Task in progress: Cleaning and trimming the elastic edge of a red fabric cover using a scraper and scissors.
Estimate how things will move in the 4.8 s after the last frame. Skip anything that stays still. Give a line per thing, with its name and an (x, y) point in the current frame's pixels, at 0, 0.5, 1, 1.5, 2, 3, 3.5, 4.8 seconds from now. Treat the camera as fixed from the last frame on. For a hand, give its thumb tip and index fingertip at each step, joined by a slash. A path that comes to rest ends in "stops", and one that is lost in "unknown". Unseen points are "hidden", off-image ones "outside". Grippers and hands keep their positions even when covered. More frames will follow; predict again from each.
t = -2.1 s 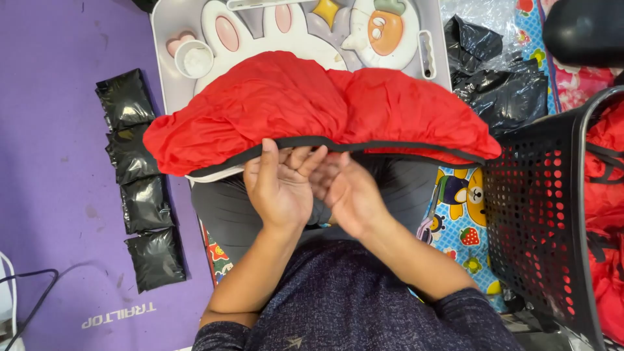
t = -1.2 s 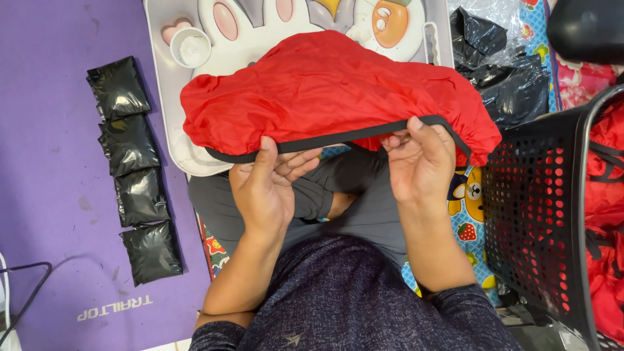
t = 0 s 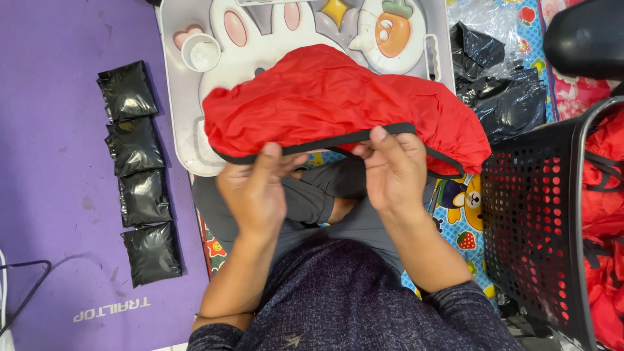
red fabric cover with black elastic trim: (336, 103) (316, 123) (325, 108) (331, 108) (317, 111) (324, 132) (336, 132) (328, 139)
left hand: (269, 149)/(267, 136) (200, 157)/(198, 146) (224, 136)/(211, 122) (260, 134)/(249, 113) (256, 140)/(234, 119) (250, 125)/(253, 121) (292, 134)/(305, 127) (235, 132)/(241, 131)
right hand: (380, 130)/(381, 138) (401, 159)/(398, 159) (397, 145)/(404, 156) (353, 170)/(361, 175) (349, 144)/(351, 144) (433, 131)/(437, 137) (362, 144)/(365, 156) (442, 146)/(438, 144)

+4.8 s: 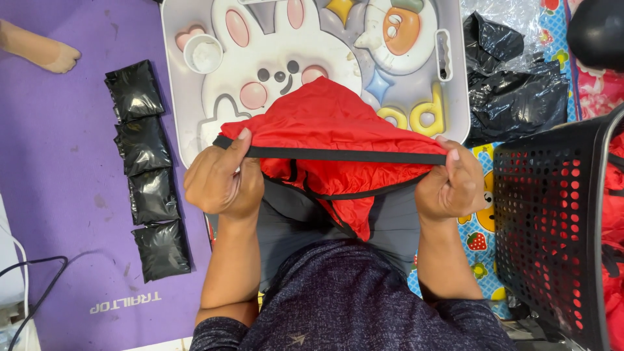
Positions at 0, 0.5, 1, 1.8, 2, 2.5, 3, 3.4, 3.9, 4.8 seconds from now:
left hand: (240, 133)/(246, 133) (304, 154)/(280, 122) (294, 129)/(268, 115) (287, 128)/(265, 115) (289, 126)/(267, 111) (296, 129)/(273, 112) (292, 130)/(268, 114) (294, 131)/(272, 116) (292, 130)/(267, 116) (291, 139)/(268, 123)
right hand: (449, 148)/(445, 147) (397, 152)/(398, 158) (349, 144)/(362, 130) (457, 207)/(476, 206) (435, 226)/(443, 206) (442, 210)/(439, 204) (438, 198)/(441, 177) (438, 193)/(440, 184) (440, 192)/(437, 183) (381, 118)/(379, 122)

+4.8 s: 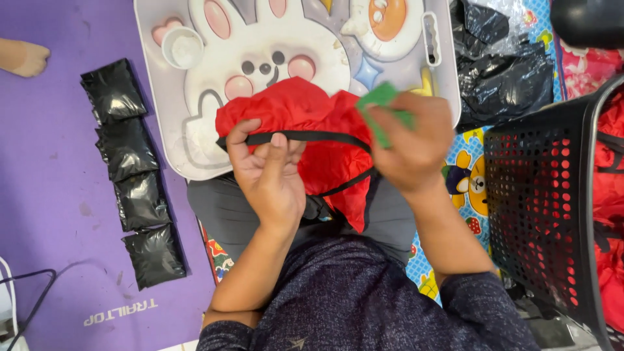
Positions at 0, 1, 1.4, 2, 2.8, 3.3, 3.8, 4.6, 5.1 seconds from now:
red fabric cover with black elastic trim: (314, 137) (313, 137) (310, 136) (315, 139) (324, 143) (331, 143) (333, 149) (333, 150) (330, 154)
green scraper: (384, 111) (414, 149) (443, 172) hidden hidden hidden hidden hidden hidden
left hand: (278, 137)/(253, 122) (294, 125)/(267, 115) (299, 131)/(251, 103) (319, 146)/(271, 111) (266, 139)/(260, 118) (239, 137)/(237, 120) (242, 149)/(239, 138) (316, 138)/(317, 143) (299, 137)/(299, 155)
right hand: (368, 109)/(366, 113) (412, 145)/(402, 138) (451, 171)/(448, 166) (454, 173)/(466, 156) (436, 133)/(431, 142) (449, 141)/(450, 137) (452, 134)/(457, 135) (341, 166)/(359, 137) (369, 131)/(366, 134)

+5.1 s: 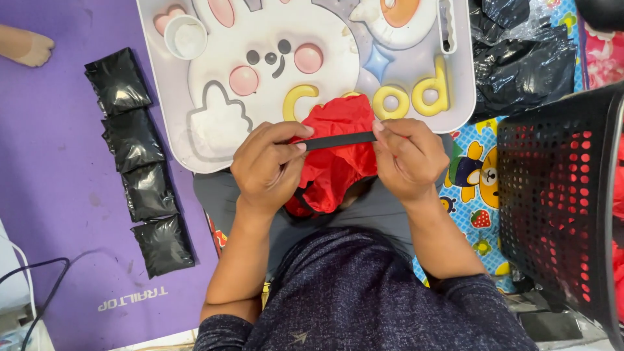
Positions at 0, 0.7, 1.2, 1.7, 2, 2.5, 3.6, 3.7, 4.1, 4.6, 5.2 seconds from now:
red fabric cover with black elastic trim: (336, 149) (340, 151) (333, 152) (339, 146) (344, 144) (346, 164) (348, 154) (350, 155) (344, 161) stops
left hand: (305, 132)/(305, 150) (311, 133)/(313, 154) (294, 126)/(300, 147) (273, 131)/(275, 153) (266, 123)/(272, 134) (260, 134)/(281, 144) (310, 142)/(320, 141) (313, 140)/(324, 140) (319, 133)/(325, 145) (331, 152)/(318, 154) (322, 150)/(316, 151)
right hand: (378, 126)/(375, 129) (369, 148)/(380, 151) (375, 130)/(370, 138) (440, 128)/(431, 132) (437, 121)/(432, 121) (448, 113)/(447, 111) (423, 91)/(416, 83) (405, 105)/(396, 92) (350, 135)/(345, 136) (354, 137)/(347, 143) (350, 136)/(341, 137)

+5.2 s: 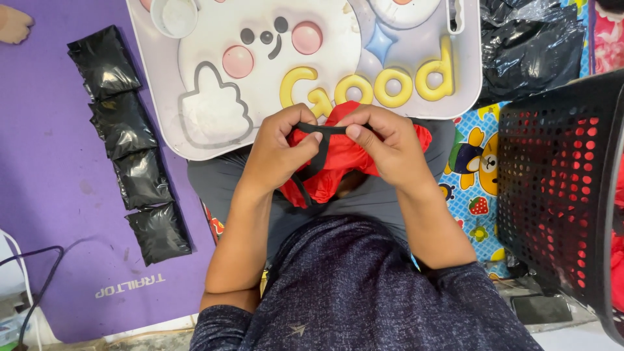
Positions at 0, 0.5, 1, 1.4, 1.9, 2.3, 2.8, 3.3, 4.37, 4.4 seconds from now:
left hand: (320, 141)/(314, 143) (318, 143)/(324, 138) (320, 136)/(329, 130) (326, 139)/(335, 132) (328, 139)/(335, 133) (322, 134)/(329, 126) (327, 135)/(333, 132) (323, 130)/(332, 126) (277, 129)/(280, 142) (274, 128)/(277, 142)
right hand: (349, 127)/(340, 127) (347, 123)/(337, 122) (337, 126)/(337, 126) (343, 129)/(342, 126) (356, 114)/(358, 116) (351, 123)/(350, 120) (347, 124)/(352, 136) (349, 125)/(350, 135) (404, 135)/(403, 151) (405, 135)/(404, 150)

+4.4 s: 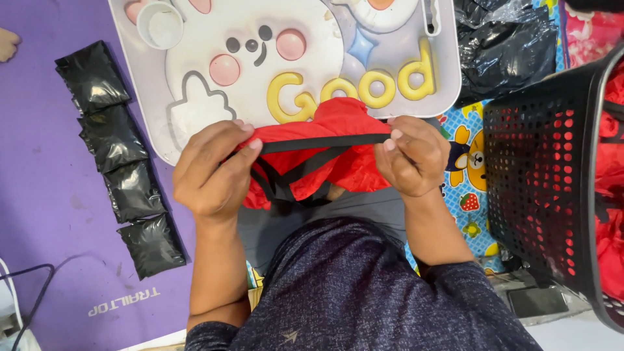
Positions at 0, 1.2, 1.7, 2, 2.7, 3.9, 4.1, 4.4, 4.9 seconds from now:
red fabric cover with black elastic trim: (325, 153) (298, 120) (295, 114) (293, 113) (297, 120) (336, 115) (337, 114) (347, 117) (327, 133)
left hand: (258, 131)/(262, 145) (357, 157)/(348, 147) (313, 140)/(315, 137) (310, 135)/(303, 132) (236, 129)/(248, 139) (224, 137)/(247, 141) (241, 131)/(260, 140) (292, 139)/(305, 139) (236, 142)/(246, 178)
right hand: (387, 133)/(387, 148) (375, 154)/(381, 145) (369, 135)/(371, 155) (364, 145)/(380, 141) (402, 105)/(399, 105) (448, 100)/(439, 125) (426, 103)/(421, 127) (346, 153)/(341, 134) (431, 103)/(421, 128)

